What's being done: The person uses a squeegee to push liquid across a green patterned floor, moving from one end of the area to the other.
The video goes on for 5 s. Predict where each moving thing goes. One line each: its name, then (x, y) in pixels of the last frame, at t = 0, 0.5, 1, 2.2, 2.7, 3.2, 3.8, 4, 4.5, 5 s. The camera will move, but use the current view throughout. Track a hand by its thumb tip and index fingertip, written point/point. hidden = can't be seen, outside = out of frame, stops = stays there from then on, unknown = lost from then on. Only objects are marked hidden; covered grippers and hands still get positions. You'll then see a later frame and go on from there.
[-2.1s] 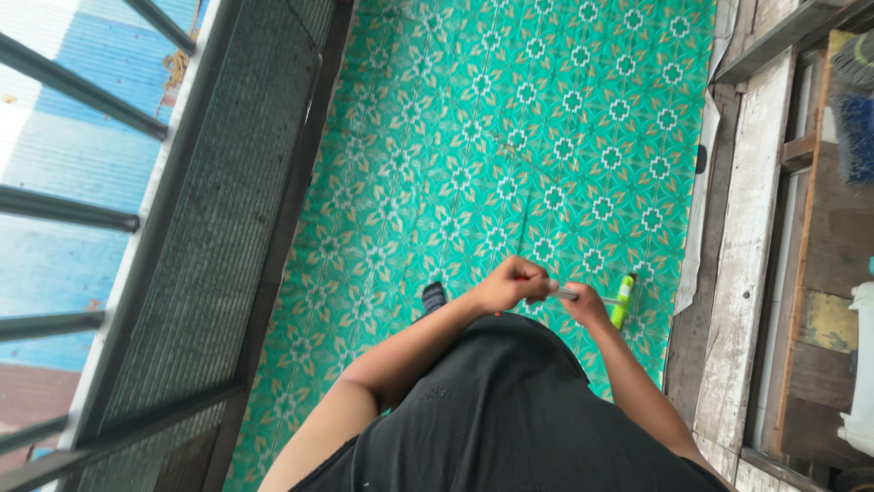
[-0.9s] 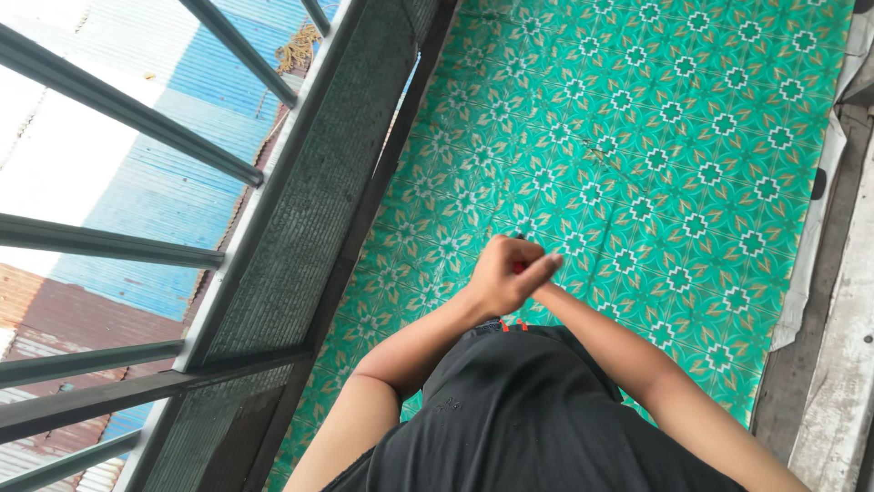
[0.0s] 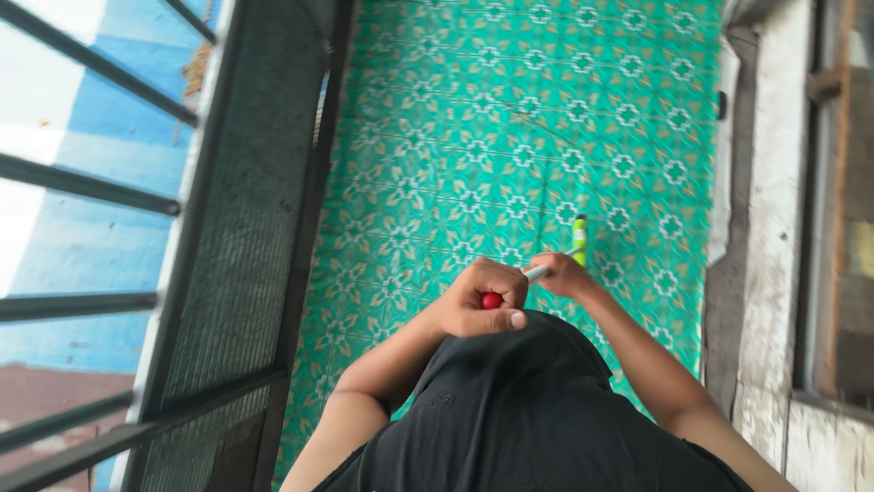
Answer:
long-handled squeegee with green head: (544, 271) (665, 302) (608, 302) (491, 322) (656, 351) (642, 361) (485, 346) (438, 344) (470, 349) (651, 387)
left hand: (524, 323)/(494, 315) (625, 326)/(614, 321) (608, 319)/(591, 327) (486, 401)/(477, 387) (616, 380)/(634, 378) (607, 386)/(604, 396) (543, 420)/(521, 420) (531, 400)/(507, 401) (516, 431)/(488, 427) (635, 449)/(622, 447)
right hand: (529, 275)/(538, 275) (627, 302)/(637, 303) (576, 306)/(581, 303) (471, 320)/(471, 308) (621, 346)/(629, 341) (600, 357)/(604, 353) (464, 347)/(461, 339) (429, 337)/(427, 323) (466, 328)/(474, 332) (620, 371)/(627, 365)

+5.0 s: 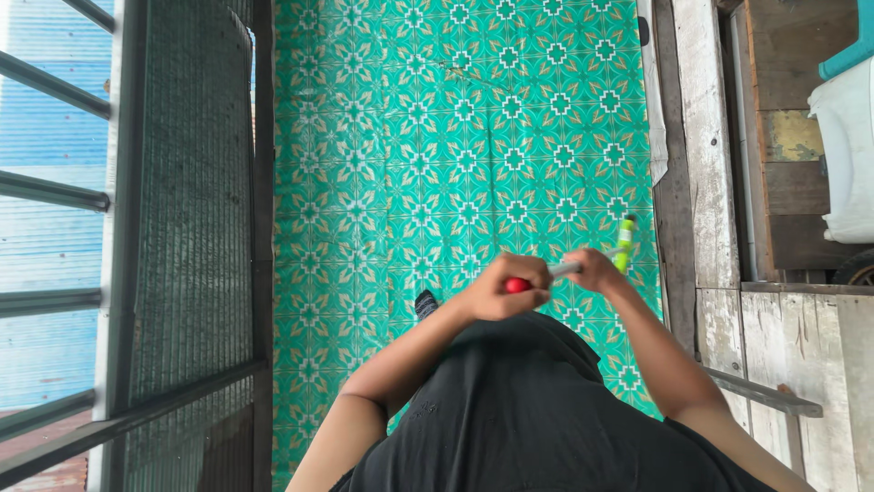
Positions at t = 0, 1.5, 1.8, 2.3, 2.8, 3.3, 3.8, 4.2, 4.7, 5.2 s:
long-handled squeegee with green head: (576, 267) (350, 310) (345, 317) (510, 329) (631, 326) (615, 341) (502, 349) (370, 384) (337, 409) (444, 379)
left hand: (544, 298)/(534, 300) (419, 322)/(398, 334) (378, 344)/(361, 356) (473, 405)/(447, 406) (583, 355)/(591, 349) (574, 372)/(578, 378) (484, 408)/(490, 408) (409, 443)/(415, 435) outside (375, 429)/(372, 438)
right hand: (563, 274)/(568, 267) (356, 311)/(357, 299) (350, 322)/(349, 312) (507, 321)/(510, 317) (603, 325)/(610, 320) (583, 340)/(590, 329) (484, 350)/(480, 339) (379, 376)/(375, 363) (356, 387)/(350, 381) (449, 359)/(452, 359)

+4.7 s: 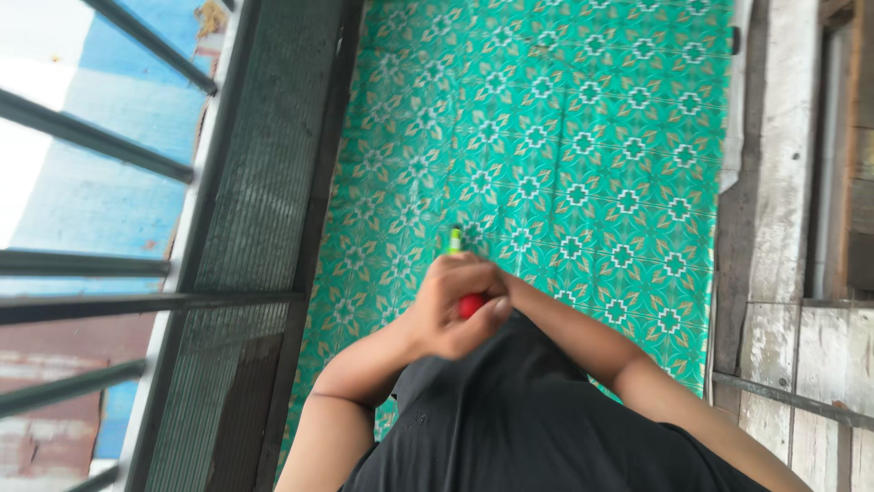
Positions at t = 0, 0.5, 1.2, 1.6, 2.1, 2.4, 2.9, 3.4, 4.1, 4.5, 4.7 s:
long-handled squeegee with green head: (460, 267) (543, 279) (397, 245) (293, 220) (260, 208) (337, 199) (422, 203) (305, 160) (221, 120) (295, 105) (375, 122)
left hand: (503, 306)/(496, 305) (521, 270)/(510, 283) (328, 218)/(333, 240) (241, 206)/(242, 221) (232, 221)/(224, 223) (230, 187)/(235, 197) (361, 161)/(354, 182) (246, 120)/(245, 138) (257, 96)/(253, 112) (216, 55)/(218, 76) (281, 46)/(278, 71)
right hand: (447, 279)/(441, 273) (524, 284)/(527, 285) (400, 260)/(409, 257) (299, 241)/(305, 241) (281, 236)/(293, 237) (362, 227)/(369, 226) (430, 221)/(431, 221) (312, 192)/(312, 186) (245, 158)/(247, 153) (321, 167)/(327, 164) (399, 164)/(405, 162)

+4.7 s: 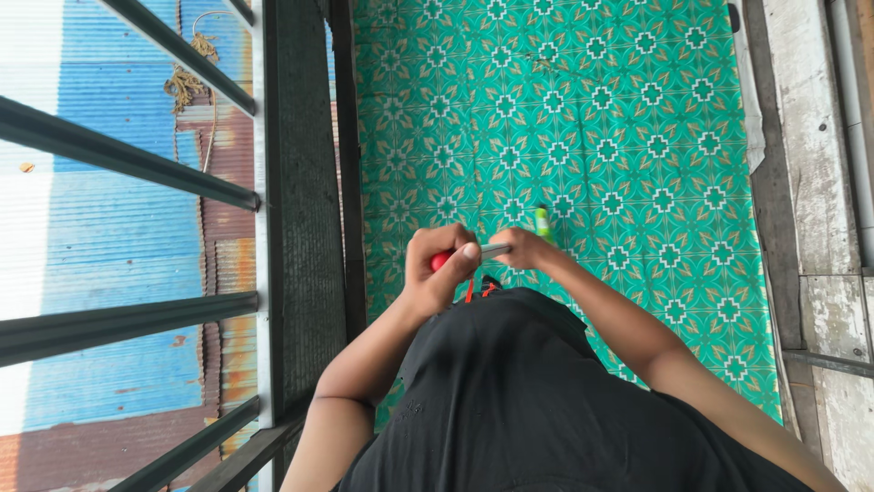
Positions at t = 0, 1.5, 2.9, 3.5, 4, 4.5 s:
long-handled squeegee with green head: (504, 247) (360, 205) (470, 140) (346, 126) (380, 76) (516, 63)
left hand: (473, 247)/(464, 266) (446, 194)/(429, 209) (462, 95)/(441, 123) (415, 77)/(402, 104) (393, 27)/(374, 56) (484, 9)/(458, 25)
right hand: (495, 257)/(501, 253) (367, 225)/(361, 216) (456, 174)/(455, 172) (353, 155)/(348, 147) (383, 119)/(379, 116) (513, 109)/(519, 110)

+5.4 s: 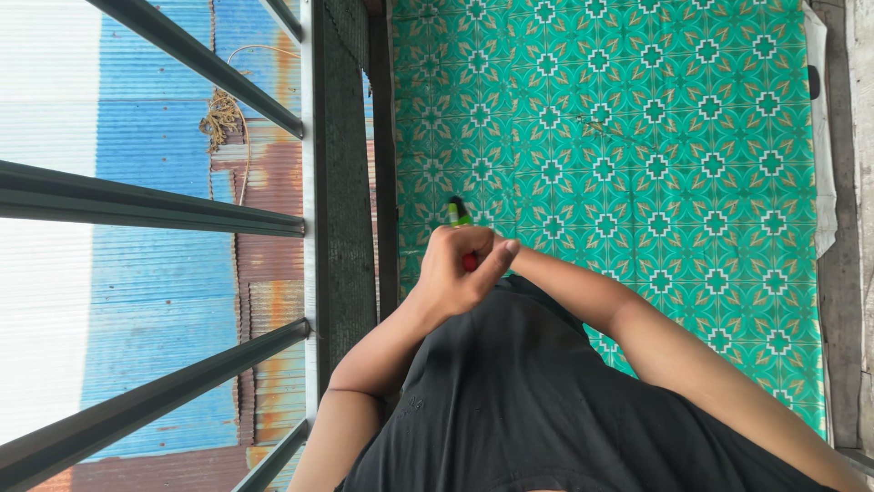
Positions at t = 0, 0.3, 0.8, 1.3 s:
long-handled squeegee with green head: (463, 232) (419, 242) (450, 205) (580, 161)
left hand: (513, 245)/(477, 266) (530, 268)/(487, 277) (534, 249)/(484, 252) (560, 131)/(534, 156)
right hand: (447, 255)/(442, 243) (423, 260)/(410, 242) (453, 224)/(459, 220) (561, 177)/(567, 181)

